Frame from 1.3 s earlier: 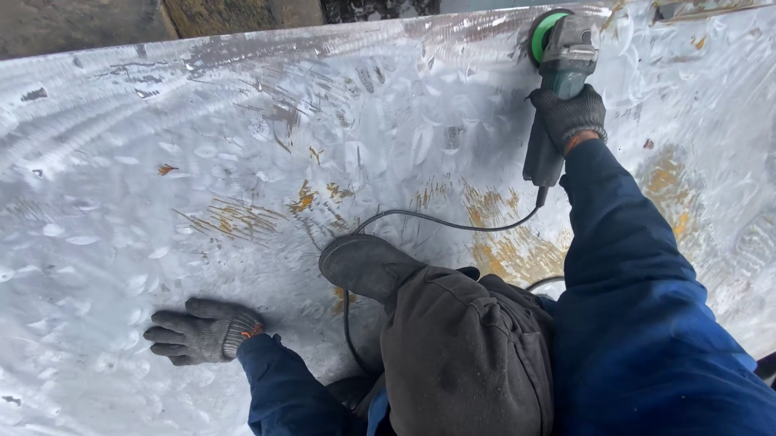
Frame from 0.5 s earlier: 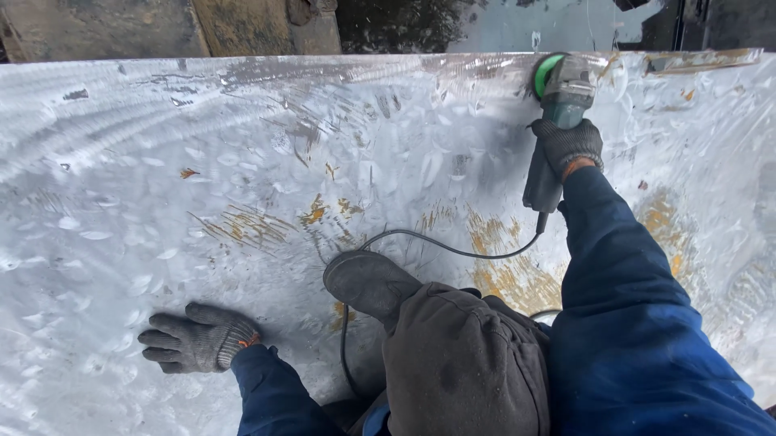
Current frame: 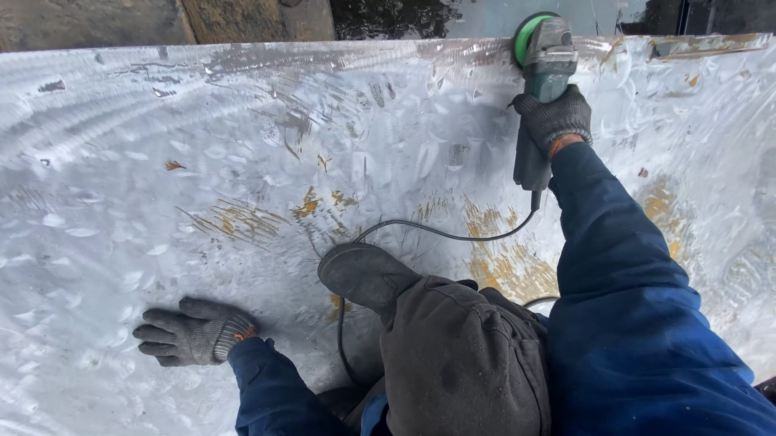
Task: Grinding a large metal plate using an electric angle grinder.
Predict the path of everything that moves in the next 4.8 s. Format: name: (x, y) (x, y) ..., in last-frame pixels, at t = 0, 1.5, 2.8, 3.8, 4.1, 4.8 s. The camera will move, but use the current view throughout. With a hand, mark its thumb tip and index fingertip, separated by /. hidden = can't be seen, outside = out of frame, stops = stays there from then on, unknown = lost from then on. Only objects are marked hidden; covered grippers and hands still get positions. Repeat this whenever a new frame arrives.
green angle grinder: (544, 90) (625, 99) (443, 83) (324, 167) (463, 170) (207, 186)
left hand: (180, 298)/(144, 316) (172, 298)/(136, 315) (178, 296)/(143, 313) (185, 295)/(146, 312) (171, 273)/(134, 292) (153, 283)/(150, 291)
right hand: (513, 99)/(548, 94) (599, 95)/(610, 113) (421, 117)/(457, 93) (328, 209)/(350, 164) (438, 199)/(475, 176) (231, 223)/(234, 168)

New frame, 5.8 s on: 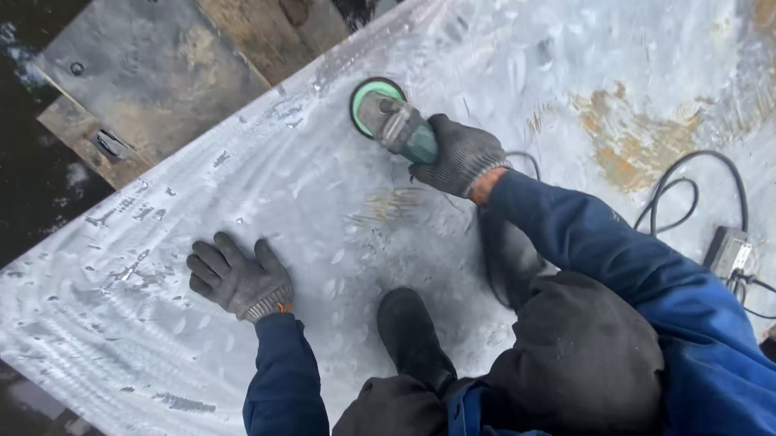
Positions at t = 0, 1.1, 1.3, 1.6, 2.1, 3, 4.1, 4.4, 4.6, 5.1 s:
green angle grinder: (406, 131) (507, 41) (370, 128) (539, 47) (379, 107) (497, 30) (458, 45) (481, 41) outside (482, 50)
right hand: (416, 168)/(435, 125) (486, 80)/(522, 56) (395, 158)/(406, 116) (514, 72)/(547, 58) (401, 143)/(416, 104) (480, 68)/(508, 42) (458, 92)/(482, 62) (476, 81)/(497, 56) (551, 19)/(586, 11) (484, 94)/(504, 62)

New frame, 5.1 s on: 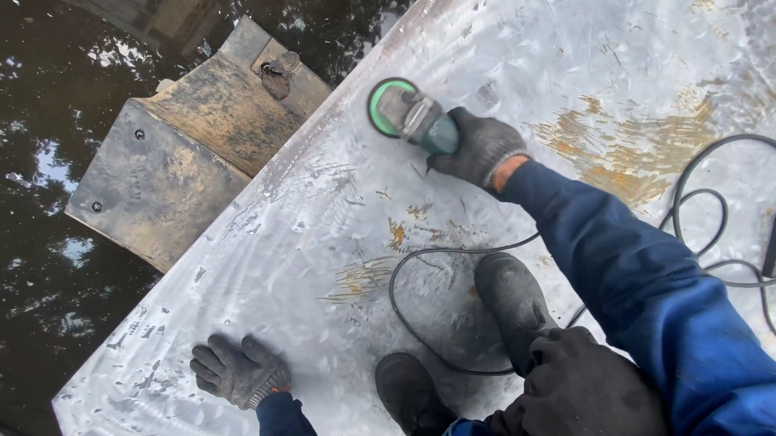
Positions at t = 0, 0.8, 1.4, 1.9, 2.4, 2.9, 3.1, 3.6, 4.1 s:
green angle grinder: (422, 122) (518, 51) (488, 60) (457, 92) outside outside (523, 17) outside (581, 17)
left hand: (248, 337)/(215, 342) (247, 339)/(211, 340) (317, 324)/(287, 288) (350, 284)/(313, 242) (355, 278)/(309, 244) (359, 269)/(307, 250) (359, 269)/(306, 249) (366, 272)/(308, 248) (370, 275)/(311, 250)
right hand: (433, 166)/(451, 124) (504, 82)/(536, 53) (491, 101)/(515, 68) (477, 129)/(492, 91) (537, 42)/(572, 6) outside (527, 50)/(559, 11) (540, 18)/outside outside

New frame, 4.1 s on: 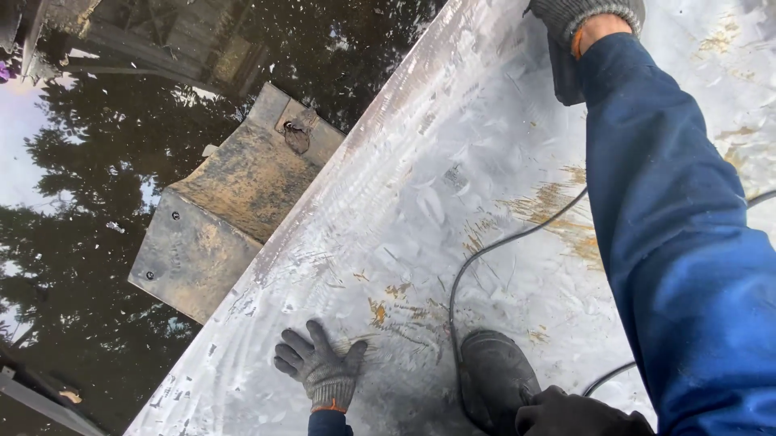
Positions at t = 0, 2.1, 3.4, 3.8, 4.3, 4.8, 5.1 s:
green angle grinder: (566, 73) (461, 28) (660, 50) (440, 201) (609, 34) (606, 119) (601, 111)
right hand: (530, 33)/(562, 14) (461, 79)/(493, 41) (616, 84)/(666, 58) (473, 227)/(489, 180) (575, 95)/(631, 56) (586, 163)/(632, 137) (572, 169)/(624, 136)

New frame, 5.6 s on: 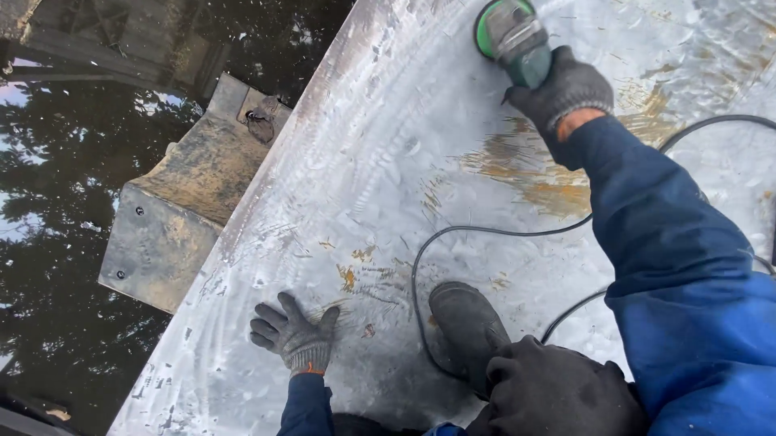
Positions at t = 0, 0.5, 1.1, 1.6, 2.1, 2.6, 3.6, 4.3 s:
green angle grinder: (523, 55) (378, 200) (389, 194) (605, 64) (501, 110) (499, 99) (521, 94) (541, 79)
right hand: (506, 104)/(546, 71) (405, 225)/(414, 188) (413, 222)/(427, 186) (569, 104)/(619, 79) (494, 147)/(530, 114) (491, 142)/(527, 111) (506, 136)/(544, 101) (523, 114)/(566, 83)

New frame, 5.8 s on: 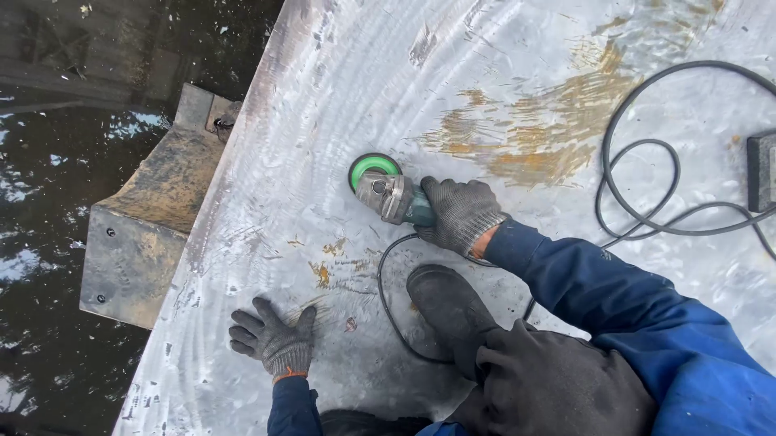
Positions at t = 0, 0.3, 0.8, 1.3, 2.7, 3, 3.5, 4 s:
green angle grinder: (399, 199) (585, 39) (547, 63) (532, 58) (497, 93) (522, 76) (473, 108) (499, 62)
right hand: (425, 222)/(438, 180) (545, 85)/(593, 56) (521, 111)/(569, 74) (509, 106)/(552, 74) (498, 137)/(536, 93) (505, 115)/(548, 77) (481, 146)/(515, 104) (496, 101)/(536, 56)

